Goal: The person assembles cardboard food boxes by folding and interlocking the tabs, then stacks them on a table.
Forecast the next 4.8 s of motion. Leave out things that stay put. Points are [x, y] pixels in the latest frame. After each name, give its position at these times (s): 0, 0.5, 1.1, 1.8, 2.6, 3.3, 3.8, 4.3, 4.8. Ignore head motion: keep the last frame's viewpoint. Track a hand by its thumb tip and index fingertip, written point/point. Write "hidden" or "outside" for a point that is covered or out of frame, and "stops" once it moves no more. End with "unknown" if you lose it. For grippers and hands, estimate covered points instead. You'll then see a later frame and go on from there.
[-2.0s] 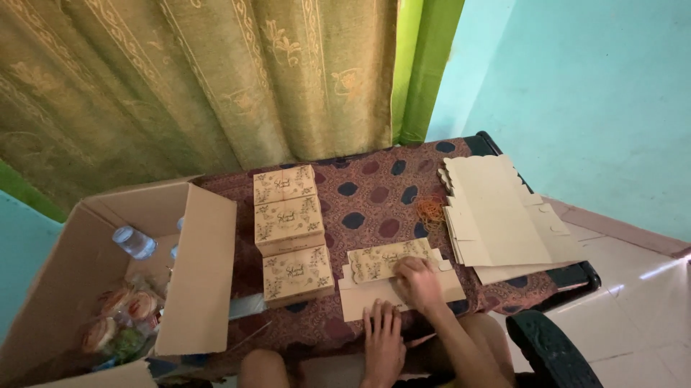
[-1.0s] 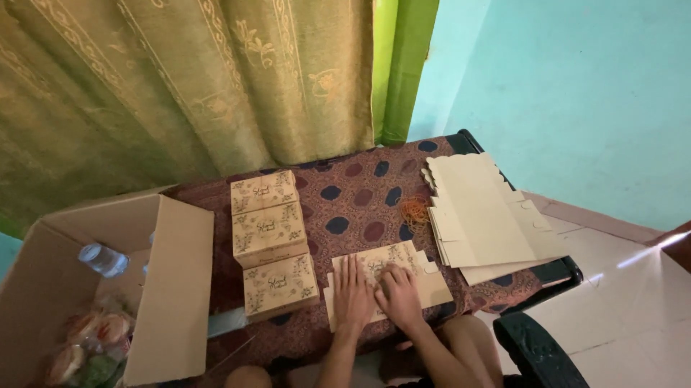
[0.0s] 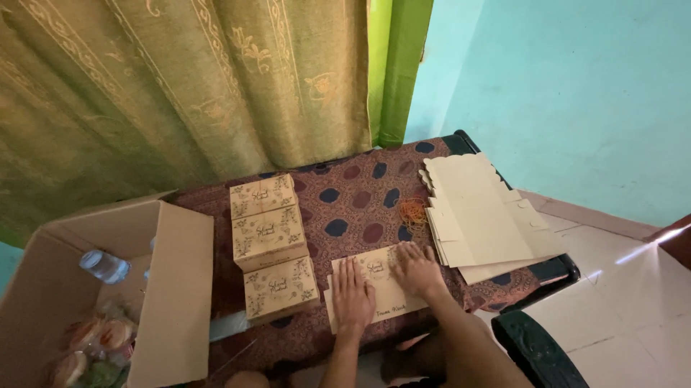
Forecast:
left hand: [369, 282]/[353, 260] [405, 269]/[398, 248] [360, 277]/[344, 258] [376, 326]/[367, 308] [379, 328]/[380, 312] [390, 324]/[370, 296] [383, 312]/[379, 299] [385, 294]/[375, 268] [391, 293]/[376, 271]
right hand: [390, 267]/[398, 244] [403, 274]/[399, 246] [392, 267]/[399, 244] [392, 274]/[387, 266] [398, 246]/[392, 234] [398, 295]/[396, 285] [400, 303]/[392, 288] [394, 293]/[398, 282] [363, 269]/[364, 253]

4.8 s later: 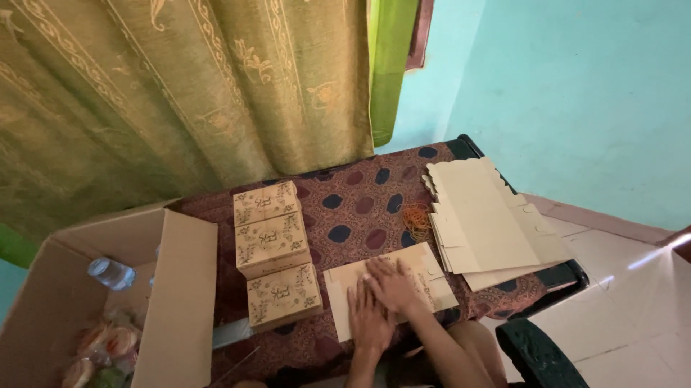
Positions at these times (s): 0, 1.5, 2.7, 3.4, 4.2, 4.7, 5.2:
flat printed cardboard box blank: [389, 290] [389, 289] [390, 290] [376, 269] stops
left hand: [396, 303]/[380, 280] [388, 273]/[369, 258] [367, 308]/[353, 299] [411, 315]/[415, 300] [413, 329]/[403, 298] stops
right hand: [367, 278]/[368, 261] [397, 266]/[408, 247] [442, 277]/[447, 278] [445, 283]/[449, 283] [431, 292]/[424, 291] [423, 307]/[415, 288] [429, 309]/[421, 304]

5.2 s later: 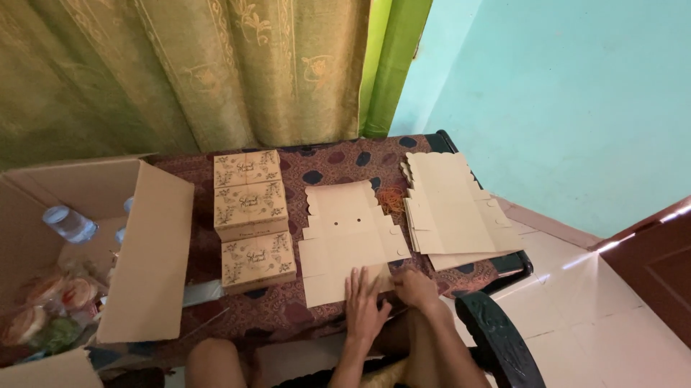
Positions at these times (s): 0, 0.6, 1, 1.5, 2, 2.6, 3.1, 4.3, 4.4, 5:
left hand: [386, 303]/[381, 275] [382, 306]/[372, 274] [328, 315]/[302, 302] [351, 319]/[333, 293] [356, 325]/[345, 299] [353, 293]/[340, 275] [354, 324]/[341, 298] [341, 298]/[338, 267] [342, 297]/[336, 269] [341, 290]/[330, 266]
right hand: [399, 285]/[392, 280] [370, 286]/[370, 279] [347, 286]/[375, 275] [346, 287]/[373, 274] [354, 286]/[371, 276] [356, 287]/[371, 279] [352, 286]/[370, 264] [349, 292]/[354, 256] [350, 291]/[355, 254] [349, 288]/[352, 261]

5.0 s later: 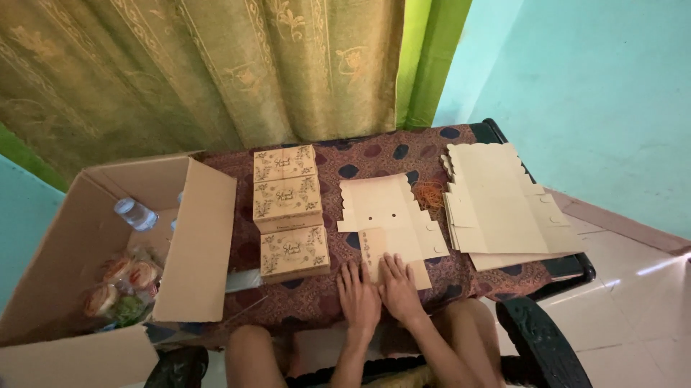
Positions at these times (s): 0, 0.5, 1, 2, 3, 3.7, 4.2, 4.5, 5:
left hand: [373, 287]/[362, 262] [370, 260]/[358, 241] [366, 253]/[356, 234] [405, 267]/[401, 249] [406, 268]/[403, 249] [407, 272]/[403, 249] [405, 269]/[400, 248] [406, 268]/[400, 248] [404, 271]/[393, 246]
right hand: [382, 285]/[385, 258] [383, 286]/[384, 261] [381, 287]/[384, 262] [447, 256]/[447, 249] [413, 263]/[418, 250] [419, 250]/[413, 228] [427, 268]/[416, 249] [433, 282]/[423, 265] [395, 247]/[396, 230]

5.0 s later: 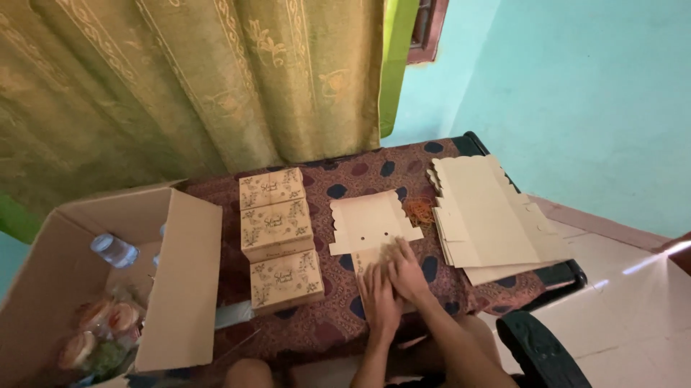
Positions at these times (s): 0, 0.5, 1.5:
left hand: [400, 288]/[388, 263] [360, 269]/[349, 256] [366, 276]/[363, 255]
right hand: [390, 263]/[390, 246] [367, 261]/[375, 239] [367, 262]/[367, 238]

